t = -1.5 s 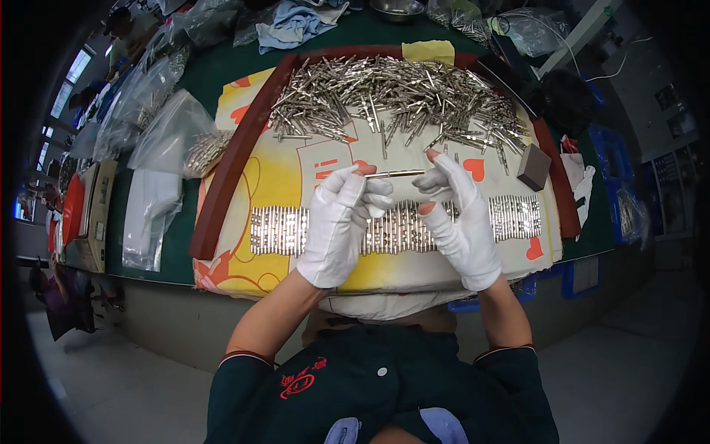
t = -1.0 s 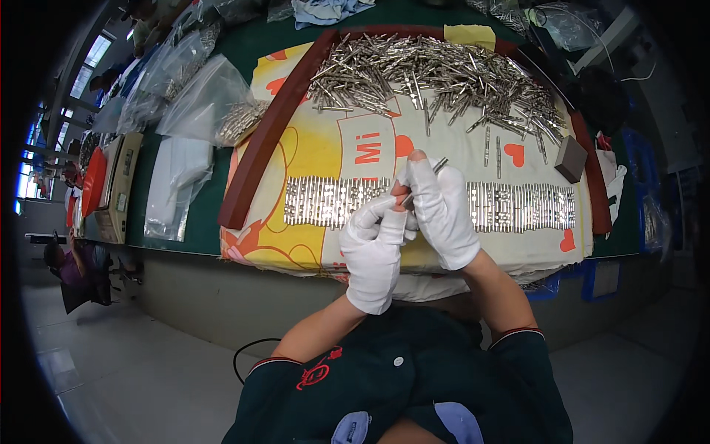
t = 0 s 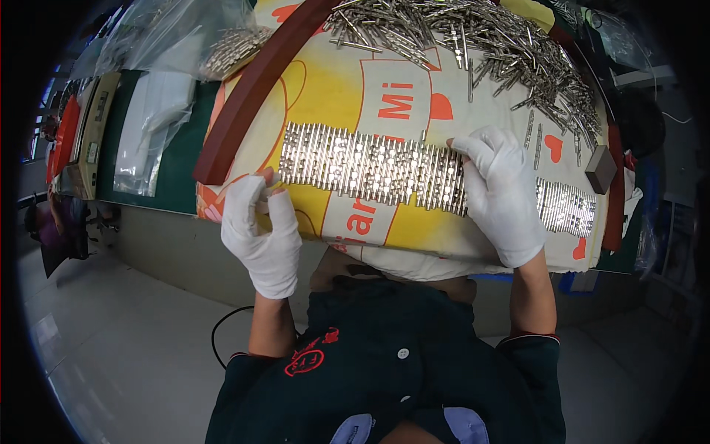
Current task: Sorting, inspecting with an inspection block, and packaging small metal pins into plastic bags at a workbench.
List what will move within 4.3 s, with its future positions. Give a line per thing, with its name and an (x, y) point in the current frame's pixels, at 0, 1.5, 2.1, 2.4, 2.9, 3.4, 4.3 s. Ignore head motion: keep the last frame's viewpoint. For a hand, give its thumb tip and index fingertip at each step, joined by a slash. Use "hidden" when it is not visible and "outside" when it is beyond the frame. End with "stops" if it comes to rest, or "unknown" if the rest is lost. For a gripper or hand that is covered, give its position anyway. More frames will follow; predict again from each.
bundle of metal pins: (357, 164) (356, 164) (339, 158) (332, 154) (323, 129) (340, 130) (310, 108)
left hand: (275, 191)/(262, 177) (281, 165)/(270, 152) (285, 148)/(267, 141) (292, 141)/(274, 137) (326, 148)/(291, 133) (347, 170)/(303, 149) (292, 130)/(286, 114)
right hand: (467, 163)/(453, 147) (456, 195)/(450, 187) (424, 155)/(430, 152) (401, 161)/(407, 155) (355, 150)/(360, 148) (361, 130)/(364, 127) (439, 88)/(440, 86)

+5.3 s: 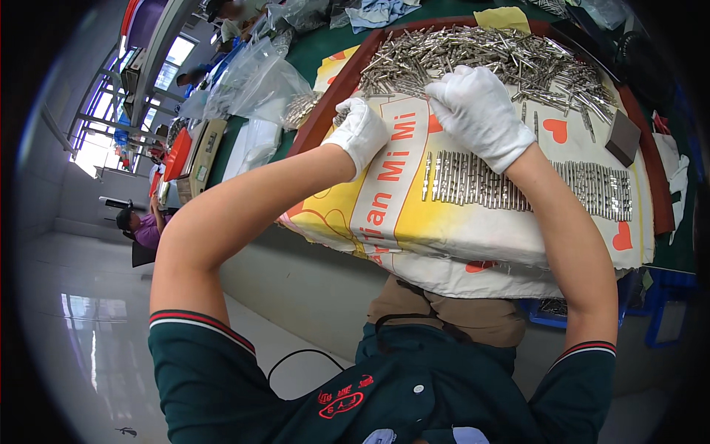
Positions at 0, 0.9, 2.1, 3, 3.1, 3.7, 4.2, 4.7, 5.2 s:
bundle of metal pins: (344, 117) (323, 116) (405, 127) (412, 143) (412, 143) (408, 149) (406, 138) (392, 143) (414, 136)
left hand: (350, 135)/(345, 132) (338, 142)/(335, 143) (416, 134)/(414, 111) (429, 155)/(425, 137) (429, 157)/(426, 137) (429, 156)/(417, 145) (424, 152)/(421, 128) (414, 155)/(398, 93) (424, 167)/(426, 119)
right hand: (432, 100)/(435, 97) (433, 109)/(444, 113) (354, 128)/(351, 89) (400, 100)/(398, 103) (405, 100)/(403, 103) (408, 100)/(407, 102) (391, 95)/(401, 91) (363, 142)/(384, 124) (382, 126)/(397, 128)

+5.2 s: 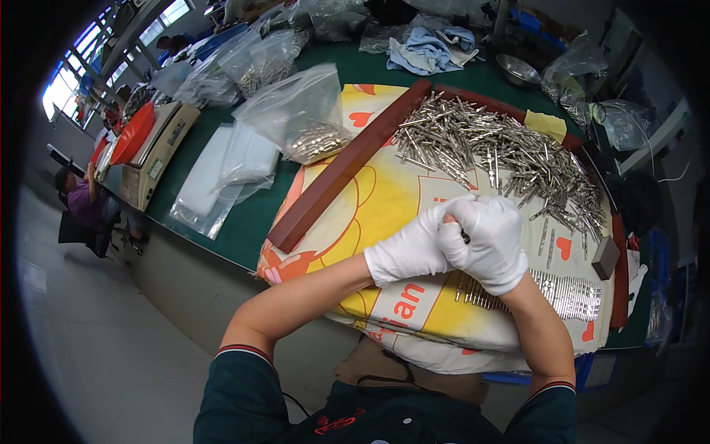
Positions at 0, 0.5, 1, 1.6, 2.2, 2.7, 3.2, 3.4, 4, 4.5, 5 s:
bundle of metal pins: (463, 234) (449, 238) (434, 226) (446, 231) (444, 208) stops
left hand: (458, 263)/(469, 213) (458, 248)/(461, 233) (444, 242)/(442, 193) (448, 254)/(457, 214) (459, 243)/(452, 240) (457, 234)/(458, 238) (454, 232)/(463, 228) (451, 233)/(462, 227) (451, 233)/(458, 233) (450, 236)/(458, 231) (451, 246)/(460, 241)
right hand: (442, 218)/(456, 225) (428, 221)/(446, 222) (419, 221)/(437, 221) (430, 220)/(441, 220) (427, 214)/(422, 193) (441, 208)/(422, 208) (442, 207)/(433, 219) (437, 209)/(428, 218) (442, 207)/(437, 222) (441, 208)/(434, 221) (429, 216)/(426, 213)

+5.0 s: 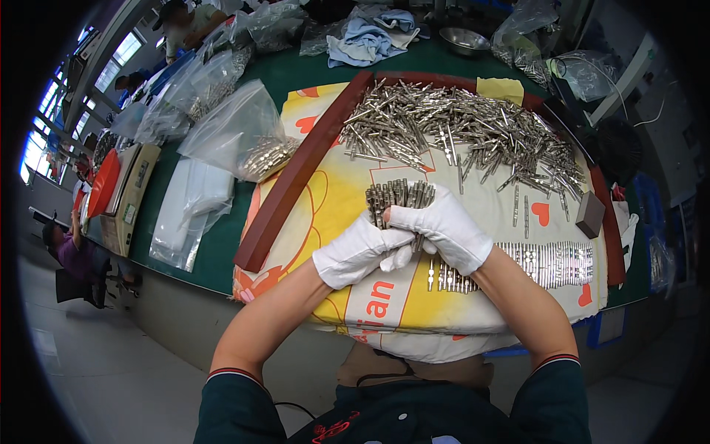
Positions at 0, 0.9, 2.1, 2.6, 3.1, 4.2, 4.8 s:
bundle of metal pins: (399, 202) (402, 202) (382, 225) (382, 222) (393, 221) (379, 210) (378, 210)
left hand: (413, 237)/(423, 229) (412, 242)/(414, 237) (395, 258)/(401, 219) (355, 248)/(342, 193) (408, 269)/(368, 176) (402, 230)/(400, 202) (406, 236)/(404, 185)
right hand: (381, 211)/(380, 208) (375, 211)/(373, 200) (361, 236)/(377, 224) (364, 217)/(381, 218) (385, 178)/(379, 190) (372, 231)/(372, 167) (382, 239)/(380, 188)

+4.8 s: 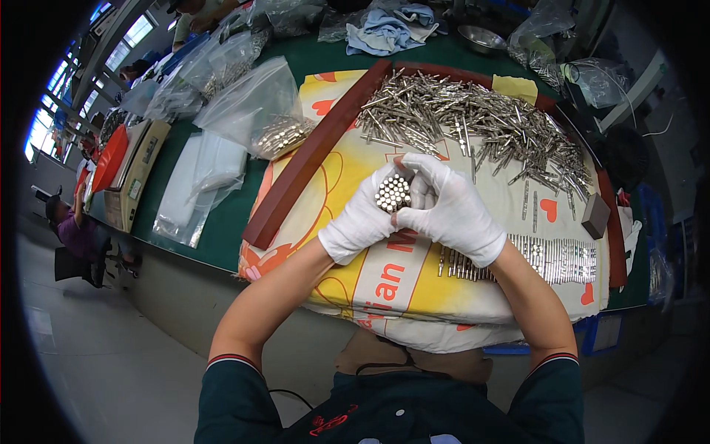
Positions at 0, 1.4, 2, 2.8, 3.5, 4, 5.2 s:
bundle of metal pins: (393, 193) (403, 204) (399, 208) (398, 224) (403, 216) (413, 218) (407, 208)
left hand: (419, 220)/(420, 170) (422, 239)/(407, 153) (407, 215)/(404, 165) (416, 239)/(416, 220) (410, 224)/(402, 151) (416, 234)/(421, 204) (412, 242)/(423, 207)
right hand: (395, 221)/(396, 172) (372, 211)/(401, 186) (381, 199)/(396, 187) (382, 216)/(399, 211) (382, 207)/(397, 199) (395, 205)/(408, 209) (382, 242)/(375, 192)

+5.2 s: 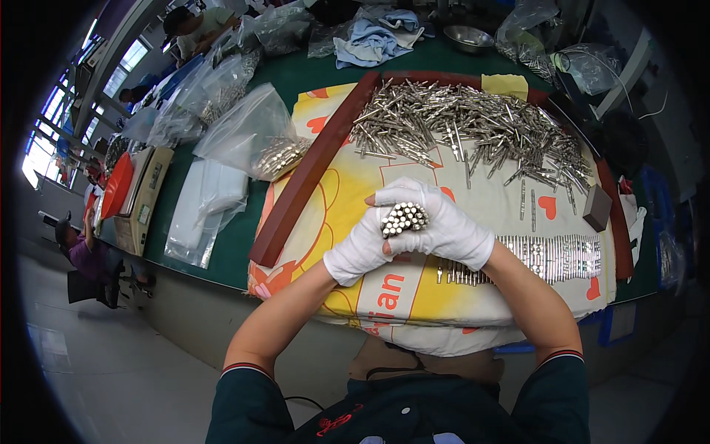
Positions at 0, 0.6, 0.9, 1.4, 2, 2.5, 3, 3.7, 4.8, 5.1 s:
bundle of metal pins: (404, 219) (405, 222) (406, 218) (403, 202) (402, 201) (401, 201) (400, 201) (408, 201) (379, 203) (342, 147)
left hand: (411, 251)/(420, 216) (414, 242)/(419, 216) (411, 251)/(419, 213) (416, 235)/(421, 223) (413, 222)/(421, 222) (411, 228)/(423, 220) (406, 222)/(423, 218) (418, 246)/(422, 229) (215, 187)/(213, 167) (221, 159)/(214, 136)
right hand: (381, 254)/(370, 206) (383, 257)/(368, 204) (383, 255)/(368, 205) (388, 211)/(374, 208) (390, 198)/(385, 213) (387, 208)/(381, 212) (392, 202)/(387, 215) (384, 224)/(379, 212) (359, 222)/(359, 214) (324, 177)/(322, 170)

